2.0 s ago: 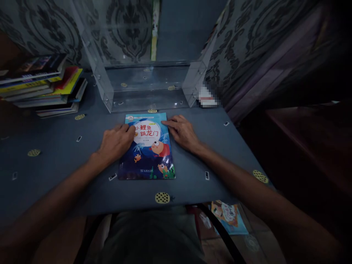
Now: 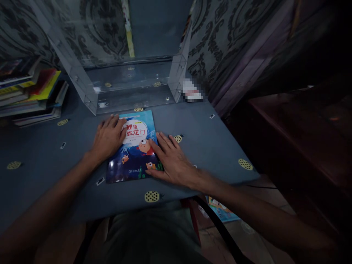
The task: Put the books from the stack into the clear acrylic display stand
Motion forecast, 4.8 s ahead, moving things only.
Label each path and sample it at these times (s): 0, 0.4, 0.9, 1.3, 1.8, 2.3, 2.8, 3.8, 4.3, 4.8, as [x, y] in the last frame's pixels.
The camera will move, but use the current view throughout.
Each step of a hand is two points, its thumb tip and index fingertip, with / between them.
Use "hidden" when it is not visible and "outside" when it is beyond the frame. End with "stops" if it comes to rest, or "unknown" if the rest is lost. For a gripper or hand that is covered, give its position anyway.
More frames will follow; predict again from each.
blue picture book with orange fish on the cover: [134, 144] [133, 142] [124, 145] [121, 144] [120, 143] [122, 142] [125, 145] [128, 143] [114, 151] [114, 146]
left hand: [125, 128]/[127, 121] [145, 148]/[147, 136] [136, 155]/[142, 144] [149, 155]/[144, 140] [142, 150]/[143, 139] [136, 145]/[140, 129] [117, 137]/[111, 128] [111, 126]/[114, 124] [119, 125]/[119, 119] [138, 149]/[141, 136]
right hand: [144, 172]/[147, 140] [144, 173]/[149, 141] [148, 157]/[145, 135] [148, 129]/[145, 117] [154, 129]/[147, 118] [155, 129]/[147, 119] [151, 131]/[145, 124] [147, 132]/[147, 119] [144, 141]/[144, 141] [151, 125]/[152, 130]

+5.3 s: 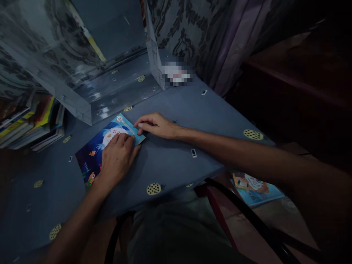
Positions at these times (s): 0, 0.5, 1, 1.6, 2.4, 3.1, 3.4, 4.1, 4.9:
blue picture book with orange fish on the cover: [111, 148] [109, 149] [107, 150] [106, 155] [103, 151] [108, 152] [106, 159] [87, 161] [88, 159]
left hand: [138, 144]/[135, 140] [136, 142]/[135, 141] [135, 152]/[134, 141] [116, 185]/[109, 165] [98, 187]/[105, 182] [98, 151]/[97, 144] [94, 165]/[92, 161] [85, 181]/[86, 174] [95, 184]/[101, 176]
right hand: [138, 126]/[133, 129] [137, 128]/[133, 130] [139, 146]/[137, 144] [134, 131]/[130, 132] [117, 177]/[109, 180] [122, 196]/[109, 198] [123, 202]/[125, 200] [105, 171]/[107, 177] [110, 161]/[99, 164]

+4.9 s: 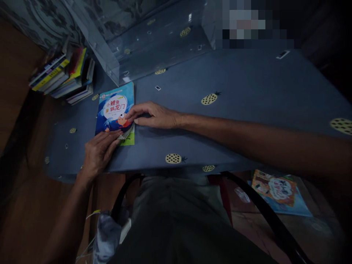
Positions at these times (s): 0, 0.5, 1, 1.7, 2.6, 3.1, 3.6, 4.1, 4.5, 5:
blue picture book with orange fish on the cover: [115, 114] [114, 116] [113, 116] [112, 116] [110, 118] [108, 119] [109, 117] [109, 117] [109, 113] [108, 111]
left hand: [119, 140]/[124, 135] [119, 140]/[125, 136] [120, 142]/[126, 137] [124, 145]/[128, 136] [110, 144]/[117, 141] [139, 106]/[134, 101] [139, 103]/[134, 105] [138, 103]/[136, 102] stops
right hand: [135, 122]/[125, 122] [136, 127]/[126, 128] [136, 128]/[127, 132] [138, 135]/[128, 140] [128, 152]/[118, 152] [114, 157]/[109, 154] [111, 160]/[110, 157] [115, 157]/[117, 156] [154, 85]/[141, 69] [150, 93]/[132, 80]

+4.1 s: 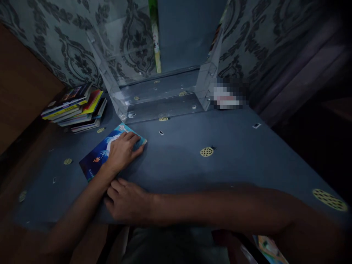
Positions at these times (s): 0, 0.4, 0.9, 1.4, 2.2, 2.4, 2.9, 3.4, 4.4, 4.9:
blue picture book with orange fish on the cover: [112, 155] [113, 151] [113, 150] [112, 153] [111, 151] [111, 151] [110, 156] [109, 159] [111, 154] [139, 151]
left hand: [142, 144]/[139, 142] [142, 143]/[141, 142] [143, 144]/[142, 142] [128, 137]/[130, 135] [121, 167]/[121, 152] [122, 179]/[122, 160] [106, 151]/[98, 140] [106, 151]/[100, 152] [96, 136]/[93, 142] [123, 162]/[124, 163]
right hand: [109, 203]/[112, 200] [159, 132]/[150, 119] [155, 139]/[141, 126] [151, 149]/[144, 147] [143, 150]/[138, 142] [142, 150]/[138, 141] [144, 150]/[138, 142] [123, 197]/[115, 185] [119, 204]/[109, 204] unknown

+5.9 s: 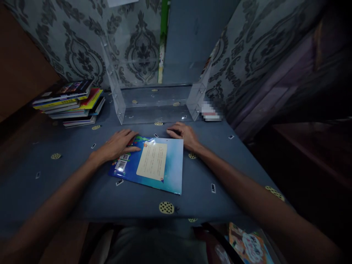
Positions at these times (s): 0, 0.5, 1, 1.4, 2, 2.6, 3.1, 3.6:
left hand: [140, 148]/[138, 136] [146, 142]/[140, 137] [143, 138]/[133, 139] [141, 137]/[131, 139] [134, 135]/[129, 138] [128, 137]/[127, 136] [126, 136]/[125, 135] [131, 151]/[138, 145]
right hand: [165, 131]/[164, 133] [166, 141]/[161, 133] [164, 139]/[162, 132] [163, 138]/[161, 129] [159, 143]/[159, 138] [150, 158]/[144, 147] stops

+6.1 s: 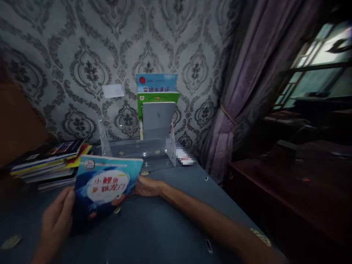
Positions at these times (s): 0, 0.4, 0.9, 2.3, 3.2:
blue picture book with orange fish on the cover: [105, 191] [95, 183] [117, 158] [134, 164] [137, 164]
left hand: [75, 192]/[83, 182] [67, 181]/[72, 187] [100, 161]/[101, 164] [126, 171]/[120, 164] [129, 172]/[123, 171]

